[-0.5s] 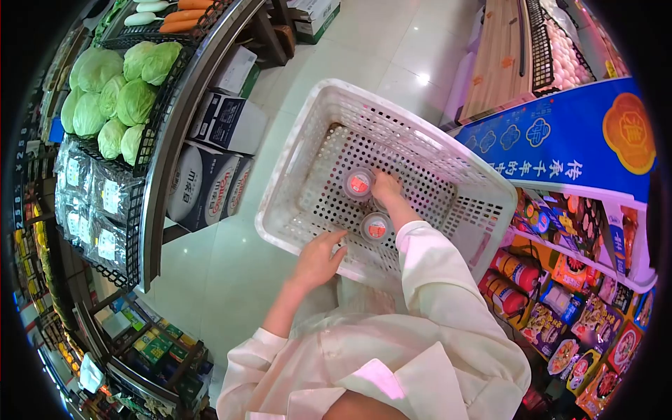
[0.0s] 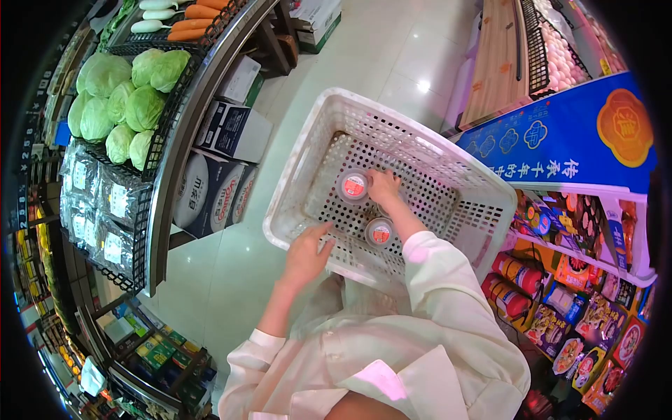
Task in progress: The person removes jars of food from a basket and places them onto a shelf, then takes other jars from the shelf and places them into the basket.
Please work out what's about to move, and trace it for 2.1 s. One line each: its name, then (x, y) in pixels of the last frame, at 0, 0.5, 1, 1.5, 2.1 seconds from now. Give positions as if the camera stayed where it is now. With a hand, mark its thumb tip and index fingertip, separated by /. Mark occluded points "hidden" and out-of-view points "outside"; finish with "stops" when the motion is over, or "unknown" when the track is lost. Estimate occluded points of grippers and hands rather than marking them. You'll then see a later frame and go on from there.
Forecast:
clear jar of orange-red food with plastic lid: (354, 187) (369, 285) (381, 409) outside (535, 418)
left hand: (331, 243)/(328, 224) (353, 305)/(352, 257) (348, 410)/(396, 372) outside outside/(538, 407)
right hand: (370, 181)/(366, 178) (400, 276)/(389, 262) outside/(421, 403) outside/(472, 418) (513, 419)/(546, 395)

